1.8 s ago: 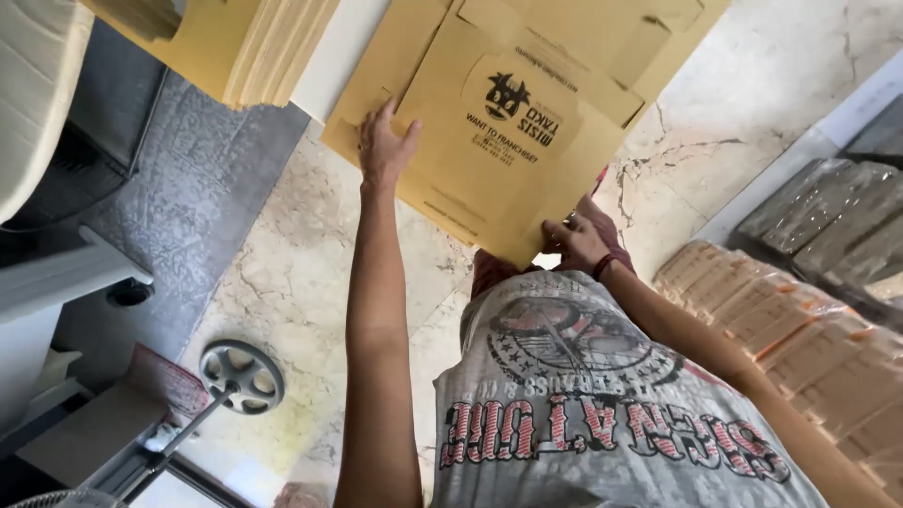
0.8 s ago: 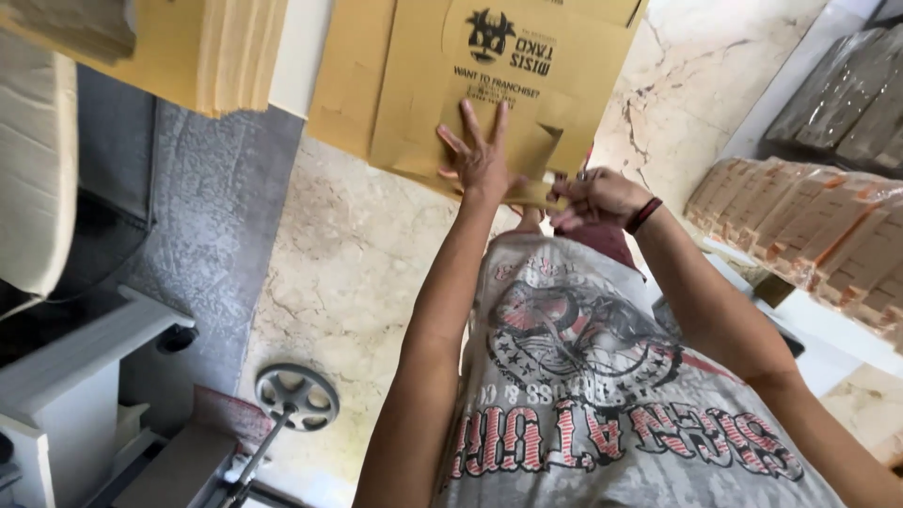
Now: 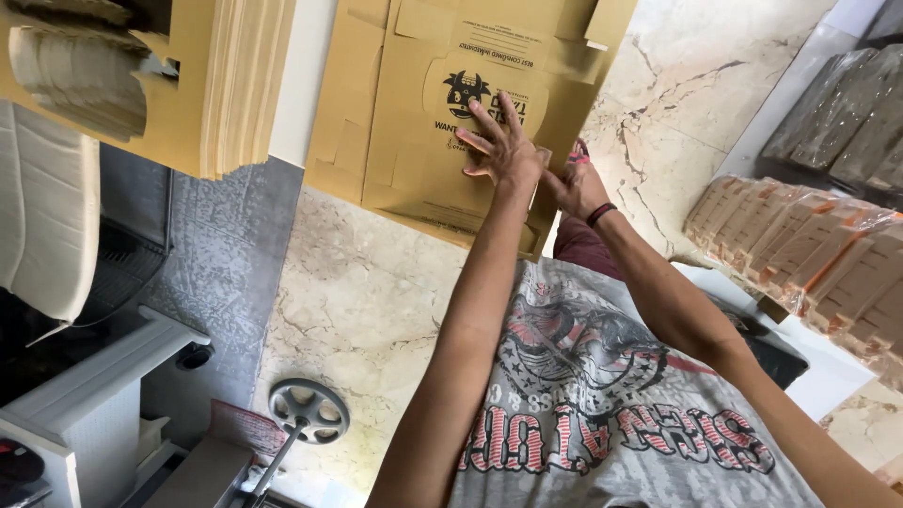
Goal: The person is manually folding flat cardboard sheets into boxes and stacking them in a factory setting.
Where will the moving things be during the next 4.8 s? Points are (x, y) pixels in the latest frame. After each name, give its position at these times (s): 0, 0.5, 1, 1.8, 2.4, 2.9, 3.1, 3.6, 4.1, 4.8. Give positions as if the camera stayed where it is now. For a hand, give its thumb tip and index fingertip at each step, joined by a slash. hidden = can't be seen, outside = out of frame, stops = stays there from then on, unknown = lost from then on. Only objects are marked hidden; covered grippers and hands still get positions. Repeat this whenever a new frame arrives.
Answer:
die-cut printed cardboard sheets: (487, 99) (490, 96) (497, 99) (532, 39) (647, 5) outside (451, 77) (446, 63) (436, 50) (449, 71)
left hand: (542, 156)/(498, 94) (536, 153)/(508, 94) (517, 155)/(517, 94) outside outside (433, 182)/(433, 161) (475, 207)/(474, 197) (464, 245)/(469, 229) (414, 280)/(405, 272) (440, 248)/(440, 246)
right hand: (543, 171)/(560, 185) (541, 157)/(547, 171) (552, 162)/(553, 170) (534, 165)/(540, 161) (659, 150)/(677, 132) outside outside outside outside outside

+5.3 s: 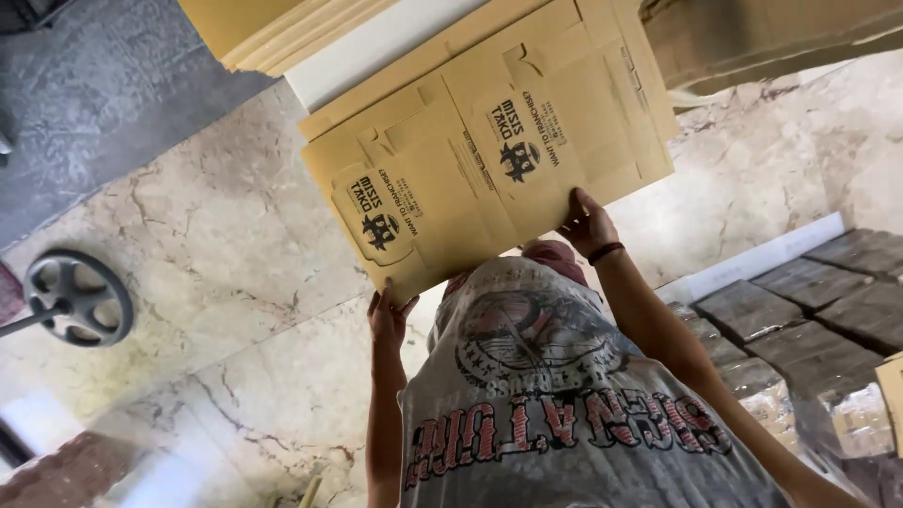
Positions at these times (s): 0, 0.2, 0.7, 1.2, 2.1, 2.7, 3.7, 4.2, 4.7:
die-cut printed cardboard sheets: (480, 148) (499, 151) (498, 157) (507, 137) (512, 137) (514, 133) (522, 159) (530, 154) (509, 144)
left hand: (389, 280)/(393, 282) (387, 283)/(386, 281) (398, 282)/(373, 270) (444, 257)/(393, 241) (657, 132)/(609, 76) (659, 132)/(609, 77) (579, 190)/(607, 122) (567, 165)/(615, 126) (556, 152)/(608, 148)
right hand: (579, 190)/(570, 193) (576, 200)/(567, 200) (584, 205)/(576, 208) (673, 151)/(670, 157) (667, 150)/(689, 179) (675, 158)/(703, 173) (601, 190)/(617, 215) (600, 183)/(601, 192) (589, 162)/(590, 195)

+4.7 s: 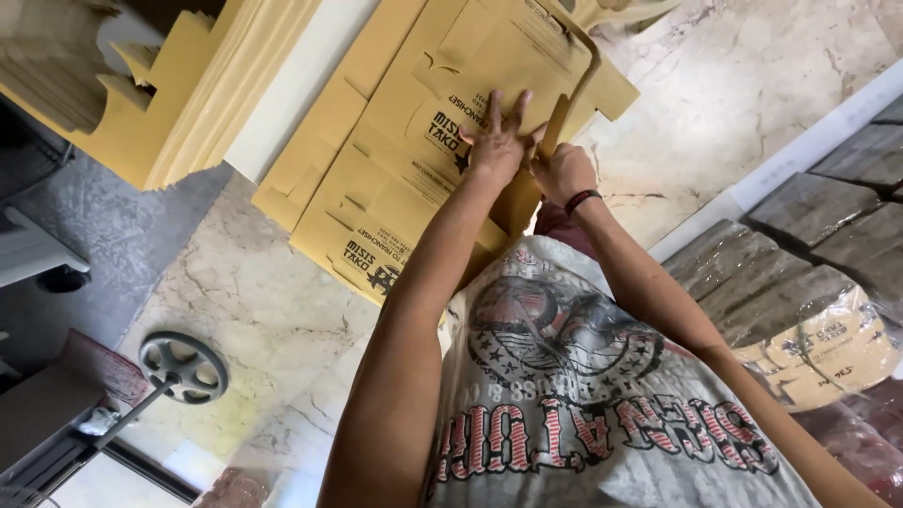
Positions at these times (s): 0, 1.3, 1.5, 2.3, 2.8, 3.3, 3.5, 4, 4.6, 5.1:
die-cut printed cardboard sheets: (444, 155) (467, 151) (478, 158) (438, 161) (433, 159) (429, 154) (437, 147) (440, 150) (442, 167) (442, 167)
bundle of printed box blanks: hidden hidden hidden hidden hidden (495, 73) (517, 60) outside (524, 36) (487, 143)
left hand: (495, 146)/(550, 122) (494, 158)/(535, 126) (485, 155)/(537, 125) (617, 141)/(617, 120) (626, 132)/(606, 131) (616, 136)/(586, 146) (621, 135)/(589, 139) (629, 124)/(614, 89) (432, 117)/(355, 113) (446, 186)/(426, 164)
right hand: (532, 145)/(543, 179) (541, 181)/(540, 179) (541, 179)/(546, 165) (677, 40)/(662, 59) (605, 73)/(609, 81) (617, 67)/(621, 72) (639, 66)/(639, 59) outside (634, 97)/(692, 92) (616, 142)/(627, 127)

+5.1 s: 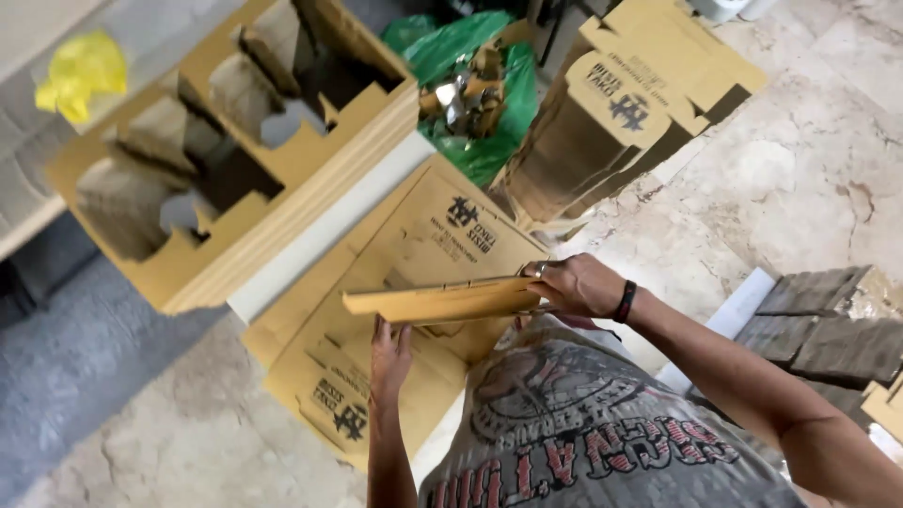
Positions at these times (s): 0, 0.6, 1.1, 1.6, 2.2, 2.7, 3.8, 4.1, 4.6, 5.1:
die-cut printed cardboard sheets: (402, 332) (402, 332) (402, 332) (402, 332) (402, 332) (414, 301) (419, 299) (428, 299) (422, 319) (402, 325)
bundle of printed box blanks: (444, 301) (656, 78) (653, 73) (641, 89) (639, 76) stops
left hand: (409, 324)/(394, 306) (571, 60)/(570, 31) (574, 36)/outside (556, 47)/(571, 38) (539, 75)/(550, 7) (362, 447)/(360, 471) (434, 349)/(376, 342) (441, 345)/(376, 341) (407, 381)/(392, 336) (410, 420)/(407, 389)
right hand: (526, 283)/(533, 274) (748, 92)/(741, 88) (722, 106)/(737, 109) (670, 153)/(685, 141) (662, 144)/(680, 134) (515, 303)/(519, 319) (451, 362)/(460, 344) (461, 353)/(459, 344) (433, 384)/(437, 386) (455, 384)/(453, 388)

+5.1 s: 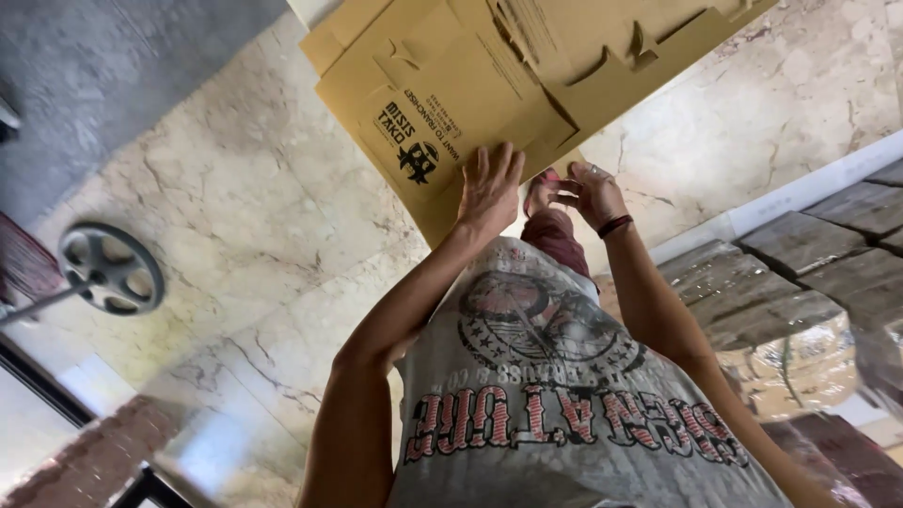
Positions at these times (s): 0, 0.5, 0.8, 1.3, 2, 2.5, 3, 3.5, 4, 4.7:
die-cut printed cardboard sheets: (515, 78) (511, 69) (509, 52) (505, 43) (495, 41) (495, 41) (495, 41) (495, 41) (495, 41) (525, 41)
single printed box blank: hidden (543, 166) (542, 160) (596, 179) (818, 118) outside outside outside outside outside
left hand: (511, 193)/(518, 156) (493, 174)/(512, 136) (496, 167)/(515, 123) (491, 169)/(512, 122) (681, 122)/(652, 53) outside outside outside outside (531, 153)/(510, 127)
right hand: (572, 164)/(569, 168) (596, 155)/(595, 154) (549, 150)/(551, 161) (667, 212)/(678, 209) outside outside outside outside outside (673, 141)/(653, 147)

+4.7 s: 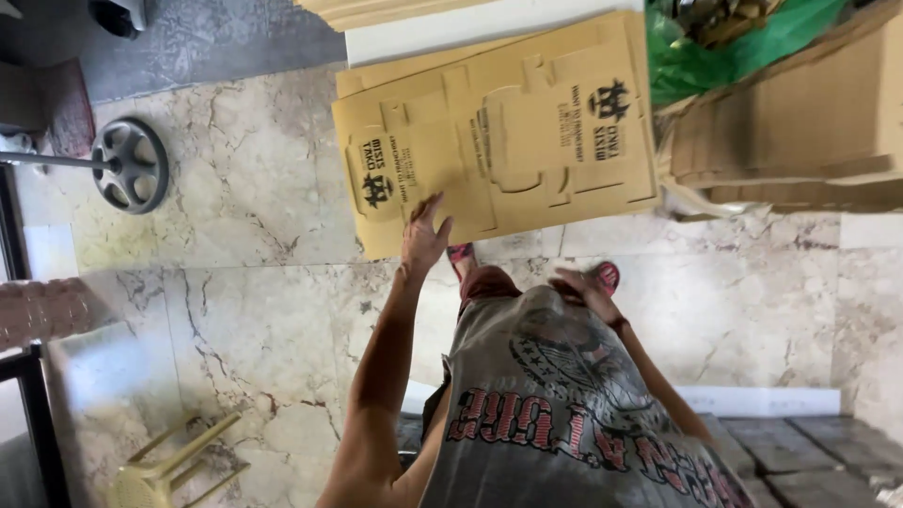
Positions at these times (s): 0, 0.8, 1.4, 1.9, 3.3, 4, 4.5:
die-cut printed cardboard sheets: (494, 141) (482, 165) (476, 169) (464, 165) (456, 173) (469, 142) (488, 135)
left hand: (453, 218)/(446, 191) (453, 198)/(457, 143) (480, 213)/(450, 143) (433, 200)/(454, 157) (406, 212)/(450, 185) (386, 247)/(396, 199) (385, 235)/(368, 196)
right hand: (568, 266)/(560, 267) (472, 201)/(476, 216) (453, 218)/(455, 242) (446, 219)/(446, 225) (393, 212)/(395, 218) (389, 225)/(398, 239) (626, 153)/(645, 152)

